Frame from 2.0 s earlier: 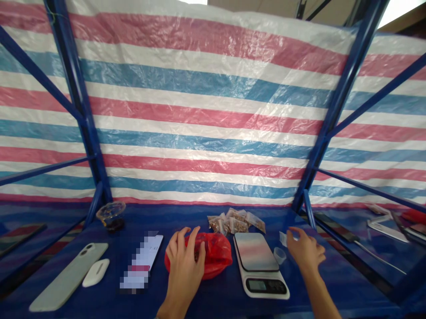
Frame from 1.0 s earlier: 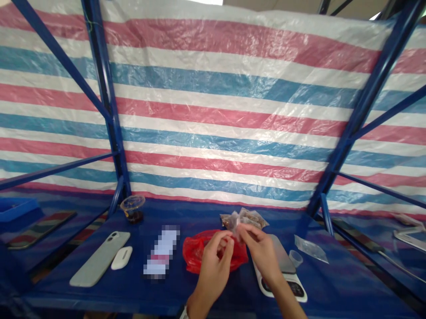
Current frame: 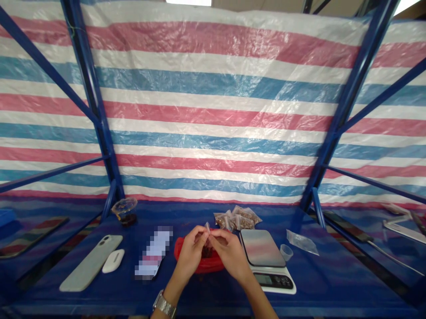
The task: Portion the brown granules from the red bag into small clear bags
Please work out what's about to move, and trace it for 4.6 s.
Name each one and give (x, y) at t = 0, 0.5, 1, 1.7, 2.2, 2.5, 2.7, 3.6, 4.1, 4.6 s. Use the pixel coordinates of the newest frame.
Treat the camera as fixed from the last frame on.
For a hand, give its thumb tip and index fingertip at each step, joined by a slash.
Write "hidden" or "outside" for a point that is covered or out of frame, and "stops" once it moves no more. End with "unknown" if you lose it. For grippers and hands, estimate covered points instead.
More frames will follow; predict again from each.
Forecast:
small clear zip bag: (208, 232) (212, 232) (212, 232) (209, 233) (212, 235) (255, 210) (271, 221) (275, 224) stops
left hand: (210, 231)/(210, 237) (209, 235)/(209, 242) (204, 233)/(205, 233) (206, 245)/(205, 225) (205, 245)/(208, 226) (211, 242)/(211, 226) (207, 238)/(210, 228) (198, 238)/(204, 233) (189, 239)/(196, 234) (194, 239)/(203, 234)
right hand: (208, 236)/(203, 237) (216, 228)/(213, 230) unknown

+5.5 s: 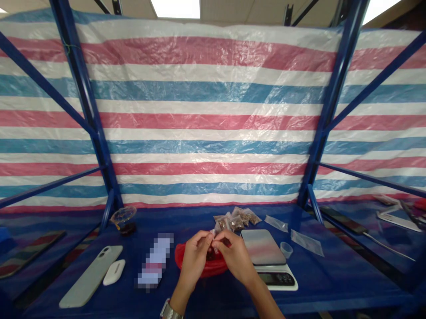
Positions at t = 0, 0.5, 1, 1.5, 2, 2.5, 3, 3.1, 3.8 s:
small clear zip bag: (214, 238) (211, 230) (210, 233) (208, 237) (210, 237) (210, 236) (217, 236) (230, 221) hidden
left hand: (213, 233)/(215, 240) (203, 229)/(207, 234) (201, 240)/(202, 230) (207, 249)/(203, 229) (207, 251)/(205, 229) (208, 245)/(207, 228) (210, 246)/(211, 227) (211, 244)/(210, 225) (207, 239)/(208, 227)
right hand: (212, 238)/(214, 246) (221, 226)/(219, 227) (218, 230)/(221, 224) (211, 235)/(210, 226) (216, 233)/(216, 223) (216, 234)/(215, 223) (226, 229)/(224, 219) (242, 220)/(244, 209) (259, 215)/(258, 212)

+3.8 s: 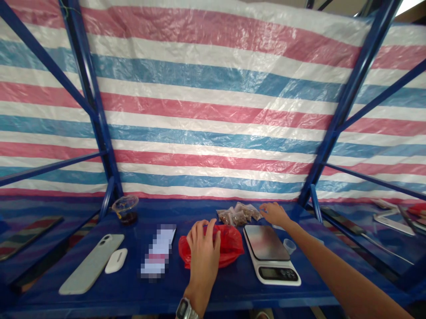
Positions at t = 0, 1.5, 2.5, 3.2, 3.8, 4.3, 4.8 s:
small clear zip bag: (256, 214) (217, 237) (216, 238) (213, 233) (220, 232) stops
left hand: (214, 232)/(215, 221) (220, 232)/(214, 230) (218, 238)/(213, 233) unknown
right hand: (263, 212)/(261, 209) (219, 237)/(222, 227) (220, 238)/(224, 229) (225, 229)/(225, 224) (221, 233)/(221, 225) (226, 232)/(223, 224) (226, 232)/(223, 224)

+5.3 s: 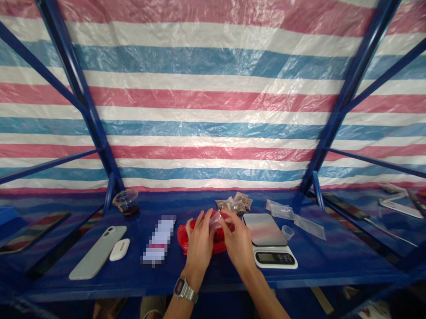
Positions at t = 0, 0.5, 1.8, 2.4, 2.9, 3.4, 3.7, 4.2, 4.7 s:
small clear zip bag: (216, 222) (226, 214) hidden (283, 214) stops
small clear zip bag: hidden hidden (261, 179) (221, 221) (214, 223) (215, 219) (216, 219) (217, 220) (219, 218)
left hand: (210, 228)/(213, 211) (216, 229)/(214, 207) (203, 217)/(203, 207) (218, 223)/(218, 228) (217, 221)/(215, 230) (210, 214)/(209, 223) (209, 223)/(208, 216) (213, 229)/(212, 213) (216, 229)/(215, 211)
right hand: (223, 219)/(220, 211) (240, 212)/(239, 202) (257, 185)/(260, 182) (230, 216)/(229, 210) (219, 222)/(220, 228) unknown

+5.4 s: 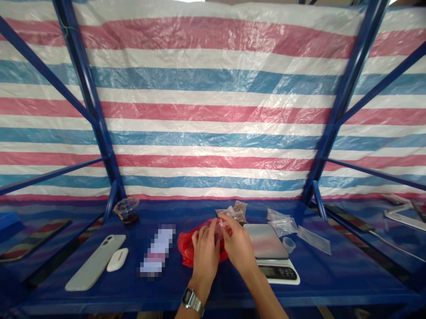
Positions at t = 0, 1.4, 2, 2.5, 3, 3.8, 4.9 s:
small clear zip bag: (222, 227) (282, 223) stops
small clear zip bag: hidden (238, 211) (216, 226) (209, 228) (213, 227) (214, 228) (224, 226)
left hand: (215, 236)/(217, 219) (202, 235)/(208, 221) (214, 227)/(216, 232) (214, 225)/(212, 236) (213, 225)/(216, 235) (209, 235)/(205, 218) (217, 240)/(217, 219)
right hand: (224, 227)/(218, 215) (240, 210)/(242, 208) (224, 221)/(225, 218) (214, 230)/(211, 235) (219, 222)/(220, 227) unknown

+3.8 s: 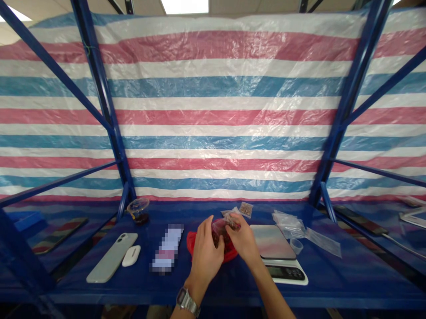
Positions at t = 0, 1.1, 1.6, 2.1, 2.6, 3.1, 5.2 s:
small clear zip bag: (221, 227) (230, 226) (231, 223) (224, 230) (222, 226) (227, 224) (286, 224)
left hand: (216, 234)/(213, 218) (225, 239)/(224, 219) (222, 237)/(222, 217) (218, 238)/(218, 219) (220, 235)/(217, 215) (216, 236)/(217, 216) (210, 235)/(217, 224)

